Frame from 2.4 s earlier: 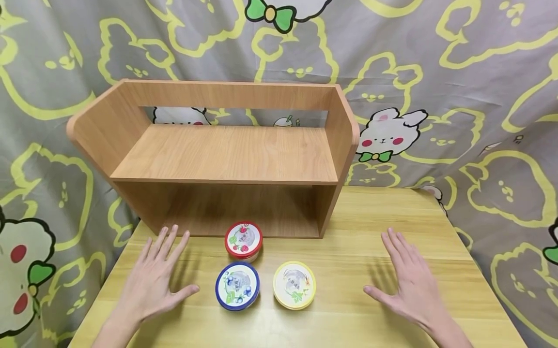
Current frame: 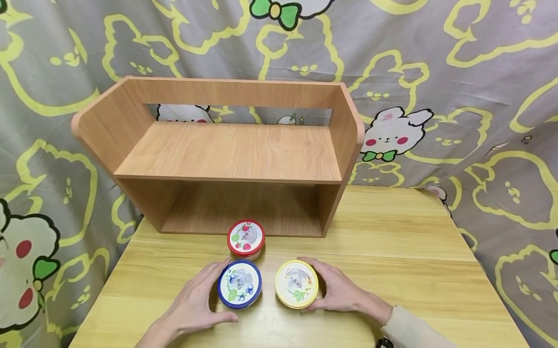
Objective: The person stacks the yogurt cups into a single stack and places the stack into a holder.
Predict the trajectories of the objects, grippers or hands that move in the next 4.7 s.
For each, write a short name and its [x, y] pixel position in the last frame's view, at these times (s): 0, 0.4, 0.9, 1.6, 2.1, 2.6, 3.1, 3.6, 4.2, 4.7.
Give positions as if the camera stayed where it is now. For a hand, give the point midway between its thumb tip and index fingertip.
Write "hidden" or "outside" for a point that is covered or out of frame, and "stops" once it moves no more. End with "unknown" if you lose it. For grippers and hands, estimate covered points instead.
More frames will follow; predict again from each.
yogurt cup with blue lid: [241, 286] [241, 286] [241, 286] [241, 285] [244, 282] [253, 277] [266, 271] [284, 271] [296, 274] [297, 275]
yogurt cup with yellow lid: [296, 286] [297, 285] [297, 286] [296, 286] [297, 286] [297, 286] [298, 287] [300, 293] [299, 303] [300, 304]
left hand: [236, 290] [236, 288] [235, 288] [236, 288] [239, 285] [248, 278] [262, 273] [281, 273] [293, 277] [295, 277]

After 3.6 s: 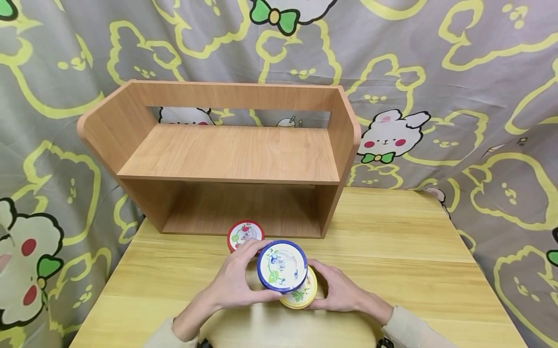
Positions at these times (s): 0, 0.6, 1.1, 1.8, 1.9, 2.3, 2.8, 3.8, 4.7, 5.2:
yogurt cup with blue lid: [282, 270] [295, 273] stops
yogurt cup with yellow lid: [299, 292] [298, 302] stops
left hand: [280, 271] [292, 276] [294, 276] [294, 275] [293, 275] [281, 269] [245, 245] [235, 238] [241, 241] [242, 242]

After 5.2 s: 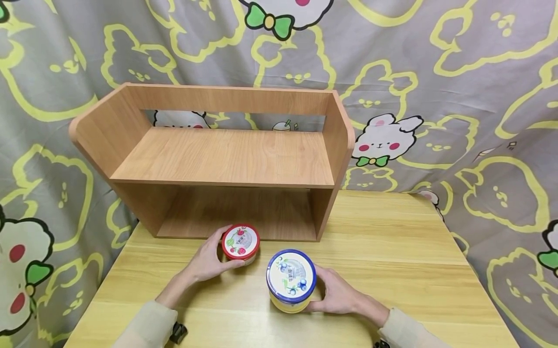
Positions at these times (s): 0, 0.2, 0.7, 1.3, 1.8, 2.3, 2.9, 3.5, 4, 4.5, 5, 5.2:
yogurt cup with red lid: [242, 246] [241, 246] [241, 247] [240, 246] [238, 242] [241, 244] [250, 247] [268, 252] [289, 261] [293, 263] stops
left hand: [238, 245] [238, 246] [238, 247] [236, 246] [235, 242] [237, 245] [246, 247] [264, 253] [286, 261] [292, 263] stops

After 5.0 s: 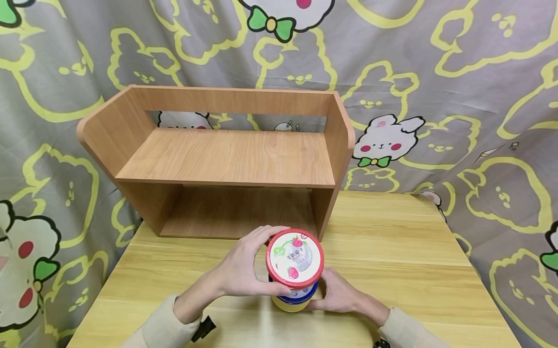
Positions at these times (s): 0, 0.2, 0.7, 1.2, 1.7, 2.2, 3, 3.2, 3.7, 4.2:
left hand: [292, 262] [292, 261] [292, 261] [270, 240] [236, 230] [191, 218] [137, 212] [134, 210] stops

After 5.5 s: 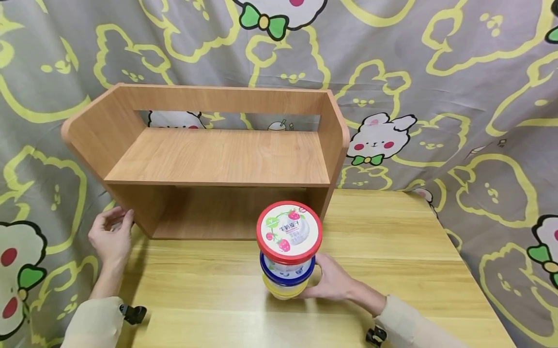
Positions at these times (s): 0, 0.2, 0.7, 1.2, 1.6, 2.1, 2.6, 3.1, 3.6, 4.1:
yogurt cup with blue lid: [287, 271] [284, 267] [283, 244] [281, 220] [281, 197] [278, 168] [274, 131] [273, 121] [270, 121] [268, 120]
yogurt cup with red lid: [289, 238] [286, 232] [286, 206] [284, 178] [287, 142] [283, 103] [277, 66] [275, 64] [269, 67] [267, 65]
yogurt cup with yellow lid: [285, 291] [282, 287] [281, 268] [277, 246] [276, 226] [274, 200] [272, 169] [271, 159] stops
right hand: [291, 277] [289, 272] [288, 256] [286, 237] [286, 216] [281, 185] [278, 155] [277, 144] stops

